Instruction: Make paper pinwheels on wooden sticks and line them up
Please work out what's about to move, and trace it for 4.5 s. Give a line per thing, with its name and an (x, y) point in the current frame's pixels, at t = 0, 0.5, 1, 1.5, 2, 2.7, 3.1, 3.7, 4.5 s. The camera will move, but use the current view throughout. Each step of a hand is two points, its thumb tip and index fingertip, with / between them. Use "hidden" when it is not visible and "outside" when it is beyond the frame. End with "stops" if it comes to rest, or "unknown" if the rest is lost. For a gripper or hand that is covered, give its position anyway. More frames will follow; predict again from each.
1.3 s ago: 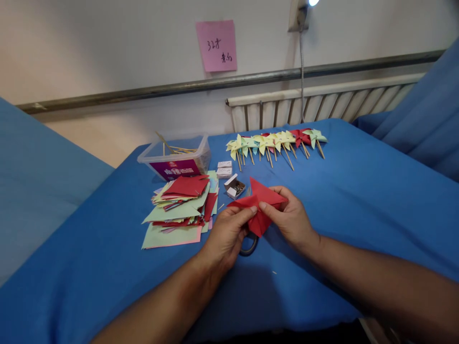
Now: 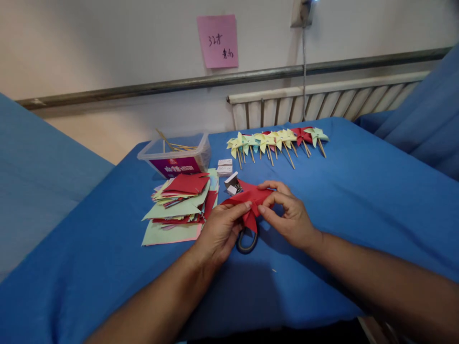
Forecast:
red paper pinwheel: (252, 203) (254, 203) (255, 203) (257, 208) (258, 224) (259, 204) (247, 201) (249, 202) (254, 202)
left hand: (254, 204)/(253, 199) (257, 204)/(257, 198) (256, 204)/(257, 199) (259, 210)/(260, 212) (262, 228)/(260, 229) (260, 206)/(260, 201) (247, 200)/(247, 196) (249, 202)/(249, 196) (257, 205)/(256, 201)
right hand: (261, 208)/(264, 214) (262, 205)/(266, 212) (262, 205)/(266, 213) (265, 198)/(266, 188) (256, 223)/(253, 205) (262, 201)/(269, 192) (272, 200)/(274, 180) (259, 215)/(257, 217) (260, 207)/(266, 213)

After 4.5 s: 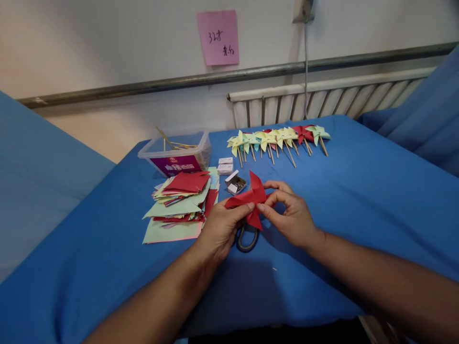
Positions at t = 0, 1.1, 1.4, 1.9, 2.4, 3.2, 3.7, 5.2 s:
red paper pinwheel: (255, 201) (254, 200) (255, 201) (255, 201) (254, 202) (256, 203) (255, 210) (229, 186)
left hand: (257, 204)/(256, 200) (256, 202)/(255, 199) (257, 203)/(256, 199) (257, 204)/(256, 201) (256, 205)/(255, 201) (253, 203)/(249, 200) (258, 213)/(249, 211) (229, 188)/(225, 187)
right hand: (260, 205)/(266, 211) (262, 205)/(264, 211) (262, 205)/(265, 211) (262, 204)/(264, 210) (261, 204)/(265, 202) (259, 203)/(264, 194) (255, 213)/(259, 200) (256, 199)/(255, 201)

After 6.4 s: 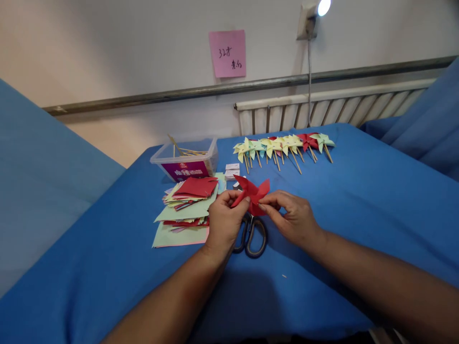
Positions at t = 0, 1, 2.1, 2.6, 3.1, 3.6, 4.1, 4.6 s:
red paper pinwheel: (252, 196) (254, 198) (255, 198) (257, 198) (257, 198) (260, 200) (263, 203) (263, 203)
left hand: (252, 198)/(245, 197) (260, 202)/(252, 200) (261, 203)/(254, 202) (258, 205)/(257, 204) (258, 205)/(256, 205) (254, 209)/(259, 206) stops
right hand: (263, 207)/(259, 207) (264, 204)/(261, 205) (265, 206)/(262, 208) (265, 206)/(263, 208) (264, 206)/(263, 207) (266, 206)/(265, 208) (264, 209)/(265, 190) (263, 209)/(262, 209)

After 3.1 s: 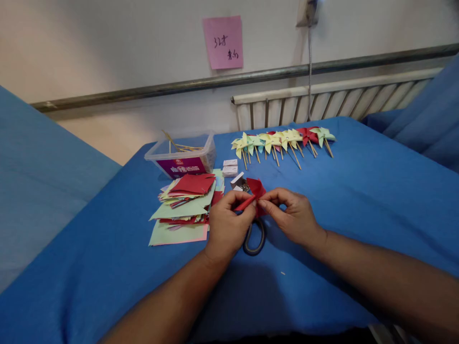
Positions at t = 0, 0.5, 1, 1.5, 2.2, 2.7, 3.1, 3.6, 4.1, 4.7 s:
red paper pinwheel: (254, 195) (257, 198) (261, 200) (261, 201) (261, 201) (262, 202) (259, 201) (257, 203) (265, 187) (258, 180)
left hand: (256, 203)/(254, 202) (251, 207)/(256, 203) (253, 209)/(255, 206) (252, 210)/(257, 205) (251, 210)/(256, 206) (252, 212)/(259, 206) (259, 204)/(253, 199) (260, 204)/(251, 195) (250, 200)/(245, 189) (263, 200)/(259, 182)
right hand: (262, 203)/(260, 204) (263, 204)/(262, 205) (262, 207)/(262, 187) (260, 207)/(259, 206) (260, 207)/(259, 207) (262, 206)/(262, 207) (260, 204)/(257, 203) (259, 205)/(258, 204) (267, 191)/(266, 193) (266, 185)/(264, 187)

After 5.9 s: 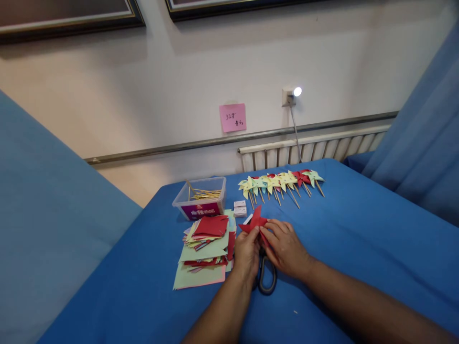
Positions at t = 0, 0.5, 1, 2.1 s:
red paper pinwheel: (255, 225) (255, 228) (257, 228) (264, 234)
left hand: (262, 227)/(260, 226) (258, 227)/(257, 227) (263, 229)/(260, 226) (268, 233)/(268, 234)
right hand: (267, 245)/(258, 229) (265, 249)/(257, 238) (271, 245)/(260, 235) (276, 235)/(269, 231)

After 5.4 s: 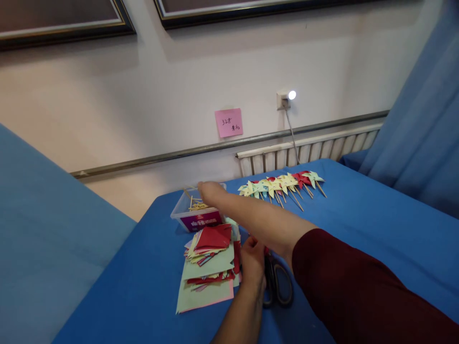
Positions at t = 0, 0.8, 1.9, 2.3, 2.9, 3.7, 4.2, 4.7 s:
red paper pinwheel: (265, 248) (271, 222) (265, 221) stops
wooden stick: hidden (303, 234) (282, 245) (283, 246) (284, 241) (285, 250) stops
left hand: (267, 236)/(264, 243) (274, 224)/(270, 228) (270, 224)/(268, 228) stops
right hand: (203, 193)/(201, 193) (299, 222)/(288, 218) (276, 226)/(274, 233) (279, 227)/(276, 232) (283, 222)/(283, 229) (276, 231)/(277, 237) stops

